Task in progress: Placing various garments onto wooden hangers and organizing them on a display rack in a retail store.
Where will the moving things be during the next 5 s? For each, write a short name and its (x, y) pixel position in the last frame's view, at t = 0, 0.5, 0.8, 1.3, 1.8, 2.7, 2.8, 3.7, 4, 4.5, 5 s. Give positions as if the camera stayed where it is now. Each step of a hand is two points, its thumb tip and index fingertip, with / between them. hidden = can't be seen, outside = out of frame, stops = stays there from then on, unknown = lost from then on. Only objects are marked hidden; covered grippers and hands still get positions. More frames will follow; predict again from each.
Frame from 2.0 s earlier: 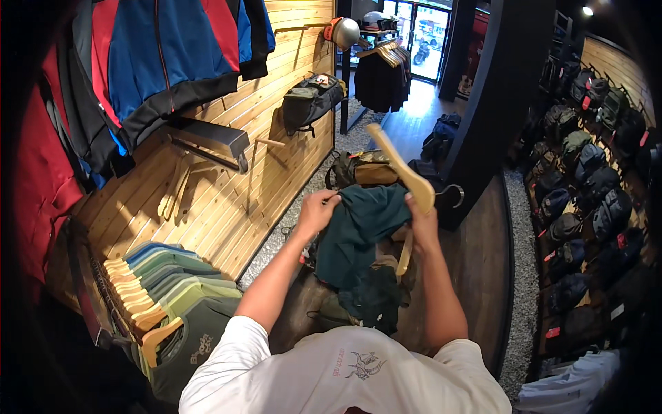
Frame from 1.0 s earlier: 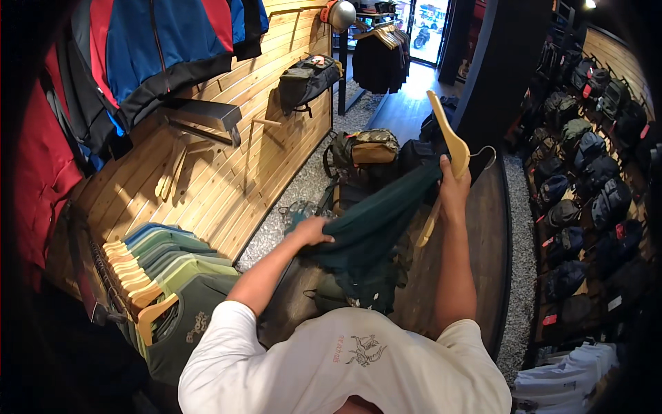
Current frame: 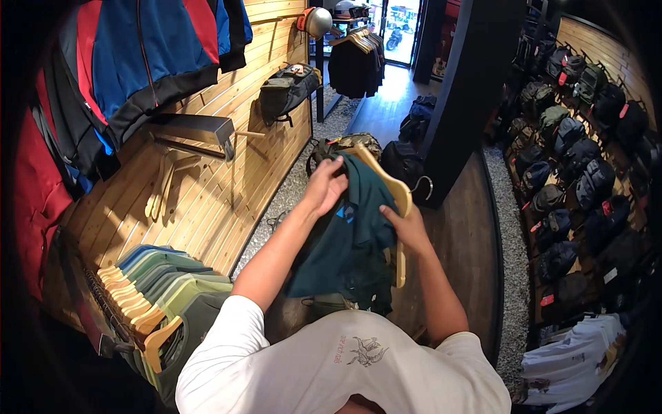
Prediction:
dark green T-shirt with blue logo: (346, 233) (363, 242) (361, 231) (375, 235) (360, 238) (349, 237) (357, 238) (335, 243) (342, 251) (346, 246) (355, 253)
wooden hanger: (398, 195) (379, 174) (400, 191) (420, 172) (391, 181) (377, 178) (373, 182) (379, 206) (358, 235) (363, 191) (374, 219)
left hand: (335, 160)/(338, 160) (365, 217)/(363, 184) (344, 205)/(343, 191) (303, 202)/(307, 207) (341, 206)/(341, 195) (321, 205)/(319, 193) (336, 209)/(331, 201) (332, 178)/(341, 183) (339, 214)/(346, 214) (326, 246)/(319, 255) (330, 221)/(337, 214)
right hand: (382, 208)/(390, 200) (369, 181)/(369, 182) (380, 210)/(386, 194) (407, 184)/(409, 180) (370, 205)/(369, 193) (366, 186)/(372, 184) (362, 191)/(370, 185) (355, 214)/(370, 217) (340, 221)/(342, 230) (353, 202)/(357, 200) (374, 234)/(377, 219)

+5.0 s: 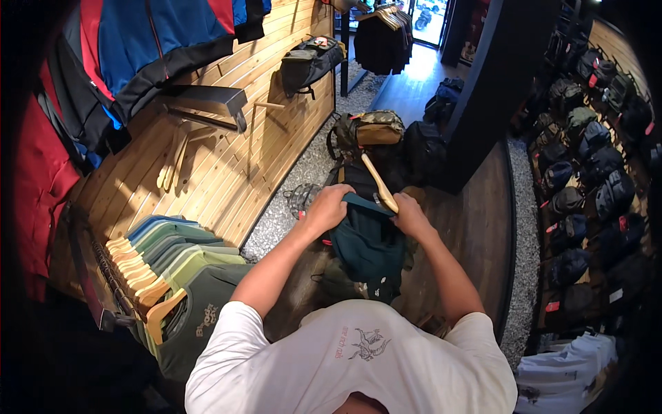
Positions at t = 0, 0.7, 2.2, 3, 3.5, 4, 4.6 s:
dark green T-shirt with blue logo: (367, 236) (360, 248) (364, 236) (365, 233) (371, 239) stops
wooden hanger: (390, 202) (390, 208) (395, 203) (393, 207) (405, 199) (403, 191) (412, 198)
left hand: (344, 200)/(351, 194) (341, 221)/(343, 214) (347, 206)/(354, 196) (347, 202)/(358, 189) (357, 211)/(361, 202) (350, 215)/(358, 204) (351, 210)/(362, 198)
right hand: (388, 218)/(393, 202) (383, 225)/(386, 210) (392, 218)/(389, 202) (384, 222)/(384, 201) (396, 214)/(401, 198) (394, 206)/(405, 193) (403, 198)/(397, 201)

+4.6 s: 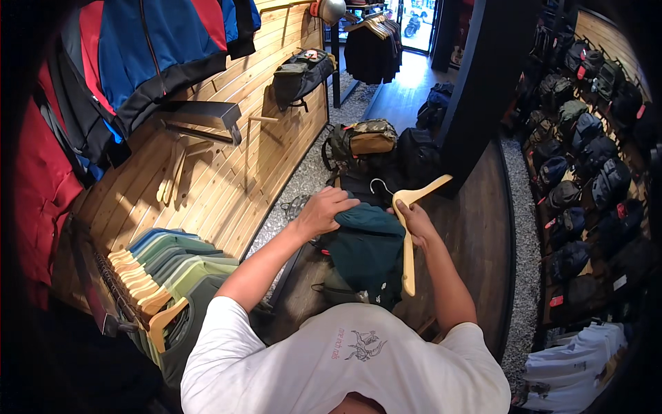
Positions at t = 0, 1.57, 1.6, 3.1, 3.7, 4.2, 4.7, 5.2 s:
dark green T-shirt with blue logo: (367, 243) (362, 231) (366, 230) (366, 231) (368, 232) (356, 236) (348, 246) (369, 215)
wooden hanger: (405, 201) (410, 191) (412, 191) (398, 196) (393, 198) (378, 204) (365, 213) (354, 200)
left hand: (345, 215)/(355, 203) (341, 183)/(349, 169) (345, 185)/(353, 170) (356, 180)/(360, 166) (352, 178)/(355, 177) (359, 186)/(353, 192) (346, 193)/(340, 198) (306, 171)/(309, 178)
right hand: (396, 202)/(391, 205) (401, 196)/(408, 188) (402, 196)/(409, 187) (392, 214)/(385, 198) (380, 204)/(379, 192) (374, 211)/(380, 206) (374, 207)/(370, 210) (442, 218)/(440, 221)

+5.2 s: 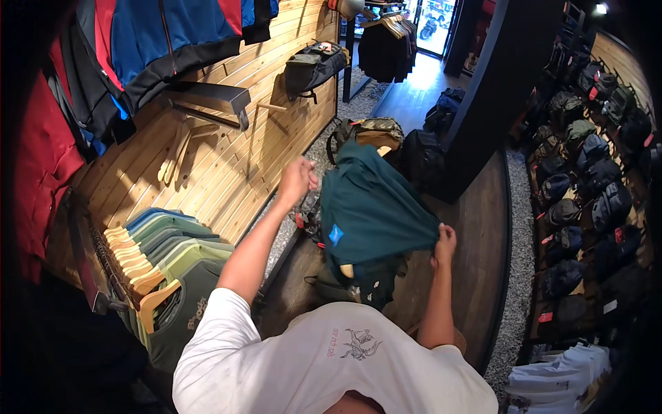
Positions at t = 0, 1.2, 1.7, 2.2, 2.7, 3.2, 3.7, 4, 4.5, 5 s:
dark green T-shirt with blue logo: (370, 212) (344, 217) (344, 250) (333, 238) (356, 229) (357, 217) (357, 201) (357, 211) (345, 207) (342, 229)
wooden hanger: (357, 197) (319, 194) (342, 208) (376, 195) (385, 205) (433, 188) (431, 186) (413, 167) (401, 177) (372, 189)
left hand: (311, 162)/(314, 170) (333, 171)/(324, 171) (349, 183)/(340, 181) (299, 219)/(312, 228) (287, 165)/(285, 165) (296, 149)/(291, 146) (296, 141)/(289, 141) (312, 132)/(307, 130) (278, 196)/(283, 195) (312, 204)/(314, 195)
right hand: (443, 223)/(440, 225) (404, 191)/(402, 185) (363, 203)/(365, 186) (385, 196)/(384, 189) (400, 201)/(398, 192) (441, 195)/(438, 184) (450, 183)/(447, 172) (426, 171)/(422, 159) (414, 182)/(407, 174) (382, 191)/(383, 183)

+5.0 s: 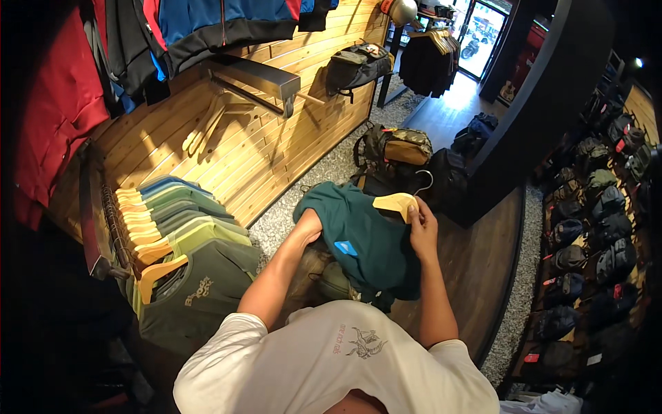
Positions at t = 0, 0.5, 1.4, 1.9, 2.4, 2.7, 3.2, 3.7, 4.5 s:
dark green T-shirt with blue logo: (364, 236) (357, 241) (374, 222) (386, 201) (401, 205) (411, 195) (410, 211) (398, 231) (384, 216)
wooden hanger: (402, 203) (412, 218) (434, 198) (468, 175) (447, 161) (491, 177) (487, 178) (426, 172) (387, 137)
left hand: (339, 205)/(342, 196) (300, 196)/(305, 194) (302, 217)/(299, 222) (319, 252)/(311, 253) (353, 172)/(342, 149) (322, 157)/(321, 151) (321, 132)/(317, 128) (411, 181)/(408, 163) (371, 149)/(364, 136)
right hand: (412, 206)/(413, 198) (422, 221)/(422, 214) (439, 206)/(438, 199) (478, 183)/(476, 176) (460, 168)/(460, 158) (493, 182)/(493, 171) (503, 188)/(505, 175) (459, 182)/(459, 168) (456, 222)/(452, 222)

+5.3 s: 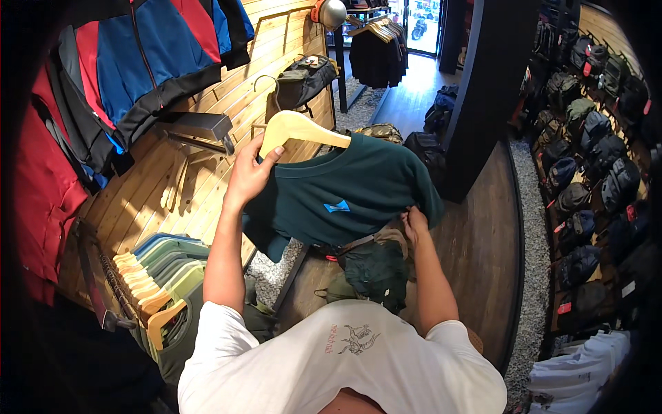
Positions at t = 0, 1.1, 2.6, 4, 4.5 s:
dark green T-shirt with blue logo: (339, 197) (330, 212) (356, 228) (263, 278) (230, 333)
wooden hanger: (291, 126) (318, 137) (362, 174) (247, 243) (192, 310)
left hand: (284, 148)/(280, 136) (303, 153)/(296, 142) (354, 217)/(357, 204) (238, 284)/(231, 279) (196, 345)/(188, 340)
right hand: (407, 207)/(403, 207) (415, 212)/(428, 198) (373, 180)/(374, 181) (272, 239)/(270, 232) (216, 298)/(212, 292)

